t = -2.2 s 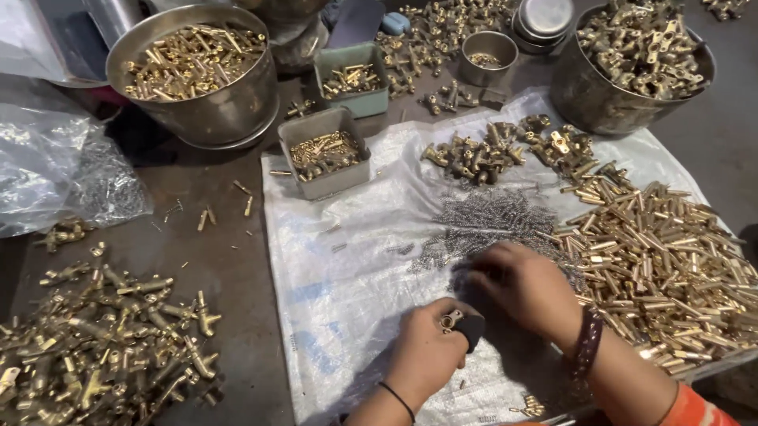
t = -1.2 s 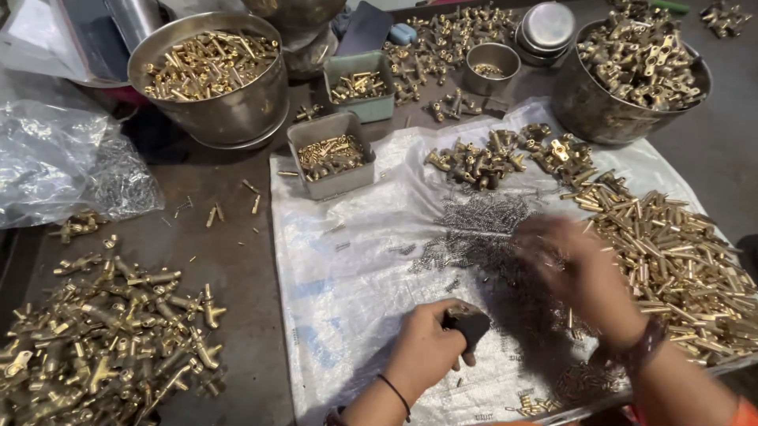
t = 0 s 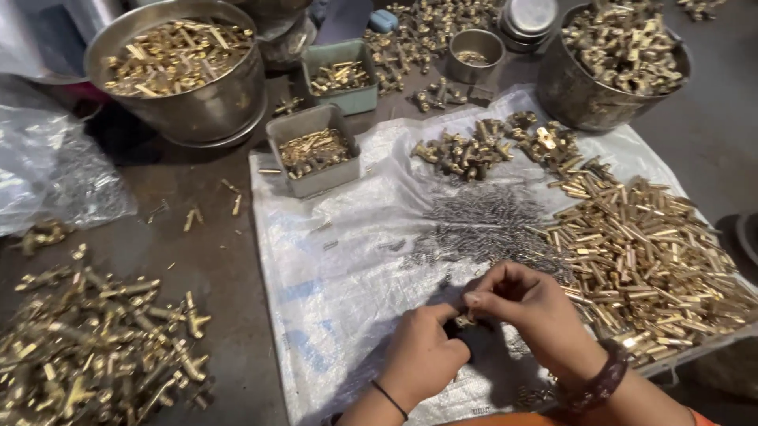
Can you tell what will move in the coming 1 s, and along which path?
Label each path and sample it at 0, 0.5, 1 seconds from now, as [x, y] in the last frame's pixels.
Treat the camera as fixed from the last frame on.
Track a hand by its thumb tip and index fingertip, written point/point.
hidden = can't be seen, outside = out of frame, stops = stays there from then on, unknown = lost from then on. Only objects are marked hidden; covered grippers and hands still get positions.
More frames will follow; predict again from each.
brass valve body with flange: [463, 321] [448, 337] [425, 311]
left hand: [459, 341]/[470, 326] [454, 305]/[464, 319] [426, 273]/[443, 306]
right hand: [476, 299]/[479, 298] [478, 311]/[479, 291] [486, 281]/[479, 267]

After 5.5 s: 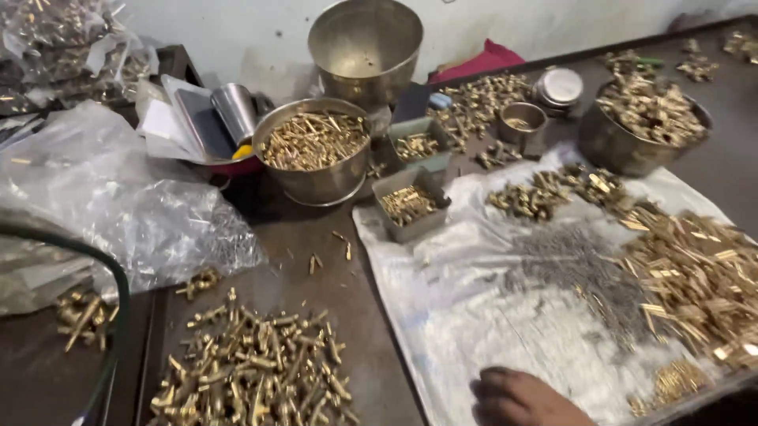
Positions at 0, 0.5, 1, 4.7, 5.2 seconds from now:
large steel bowl: [644, 133] [644, 133] [644, 133] [594, 189] [615, 176]
right hand: [491, 423]/[482, 404] [590, 364]/[588, 336] [580, 204]/[589, 194] unknown

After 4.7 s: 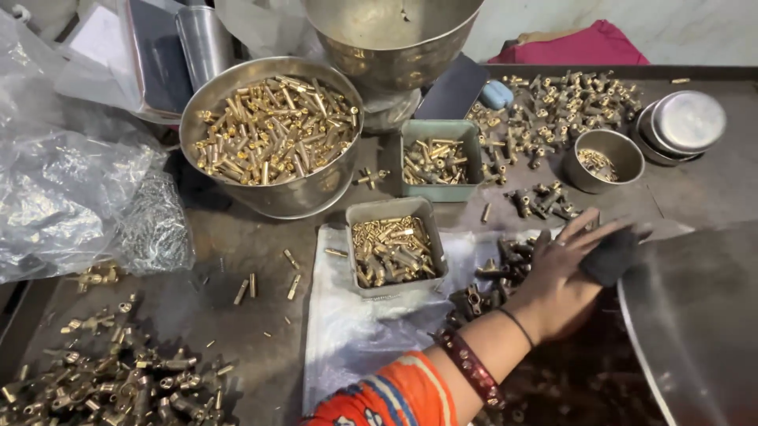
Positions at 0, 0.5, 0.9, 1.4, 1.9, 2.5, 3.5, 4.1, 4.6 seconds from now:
large steel bowl: [699, 325] [737, 292] [744, 279] [755, 256] [755, 256] [755, 256] [755, 256] [755, 256] hidden
batch of brass valve bodies: [640, 346] [640, 346] [640, 346] [541, 371] [519, 420] stops
brass valve body: hidden hidden hidden hidden outside outside outside outside [407, 417]
left hand: [627, 261]/[637, 237] outside/[752, 206] [473, 318]/[483, 285] outside outside outside outside outside outside/[418, 404]

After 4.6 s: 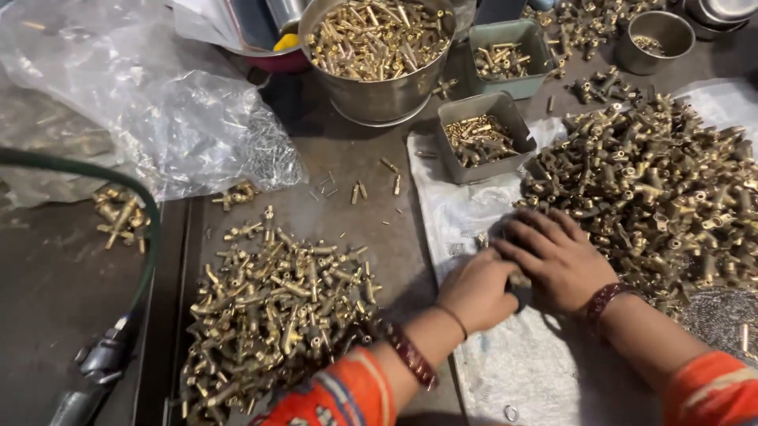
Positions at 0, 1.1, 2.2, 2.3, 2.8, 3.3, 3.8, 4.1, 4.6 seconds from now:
brass valve body: [516, 279] [484, 350] [507, 347] [507, 347] [507, 347] [507, 347] [507, 347] hidden hidden
left hand: [511, 298]/[516, 278] [485, 361]/[491, 333] [475, 353]/[473, 305] [450, 353]/[449, 316] [217, 399]/[200, 356] [246, 355]/[226, 317] [339, 383]/[335, 348] [338, 366]/[336, 327] [237, 318]/[239, 276]
right hand: [515, 283]/[492, 242] [544, 324]/[533, 306] [522, 323]/[522, 300] [535, 315]/[534, 297] [429, 342]/[413, 318] [397, 380]/[384, 362] [373, 385]/[348, 332] [422, 298]/[413, 273] [307, 259]/[290, 252]

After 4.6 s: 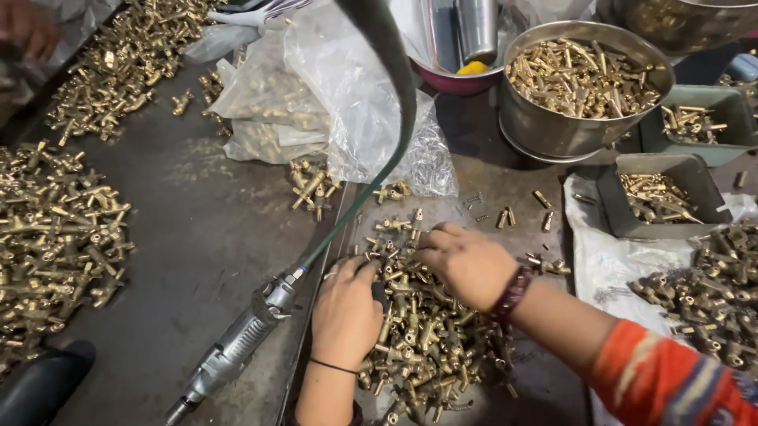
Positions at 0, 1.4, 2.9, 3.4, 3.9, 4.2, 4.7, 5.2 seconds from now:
brass valve with stem: hidden hidden hidden hidden hidden hidden [492, 314] [545, 279]
left hand: [364, 300]/[373, 264] [481, 364]/[489, 327] [502, 326]/[521, 298] [422, 392]/[425, 339] [379, 387]/[382, 327] [386, 388]/[387, 328] [373, 386]/[379, 334] [372, 390]/[379, 334]
right hand: [435, 265]/[420, 254] [523, 267]/[521, 254] [563, 247]/[569, 233] [475, 292]/[446, 274] [487, 291]/[475, 272] [516, 290]/[510, 265] [512, 324]/[501, 293] [539, 298]/[544, 272]

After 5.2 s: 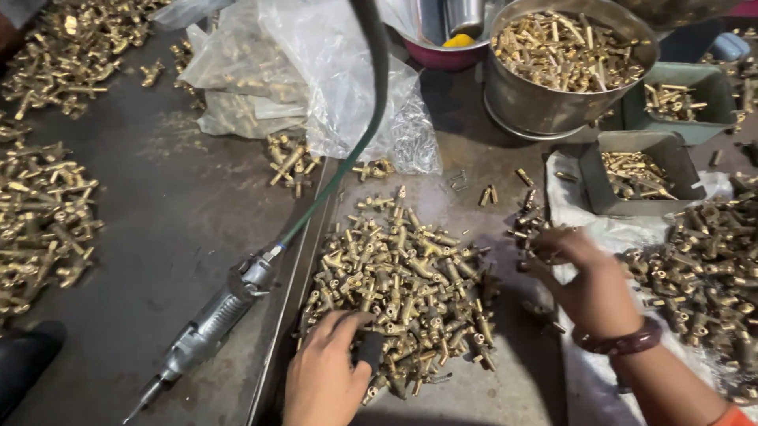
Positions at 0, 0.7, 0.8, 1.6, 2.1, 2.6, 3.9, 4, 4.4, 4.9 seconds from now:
brass valve with stem: hidden hidden hidden hidden [481, 281] [509, 271] [498, 276] [498, 276] hidden hidden
left hand: [359, 363]/[366, 309] [391, 369]/[406, 315] [413, 372]/[426, 321] [388, 389]/[395, 340] [378, 383]/[387, 333] [381, 388]/[390, 336] [405, 409]/[416, 353] [398, 405]/[408, 350] [349, 372]/[346, 321] [360, 331]/[349, 277]
right hand: [526, 273]/[532, 247] [547, 276]/[550, 249] [511, 289]/[510, 268] [449, 335]/[436, 306] [508, 278]/[492, 274] [547, 265]/[529, 262] [514, 333]/[511, 334] [516, 338]/[513, 332] [447, 304]/[443, 289] [422, 261]/[415, 244]

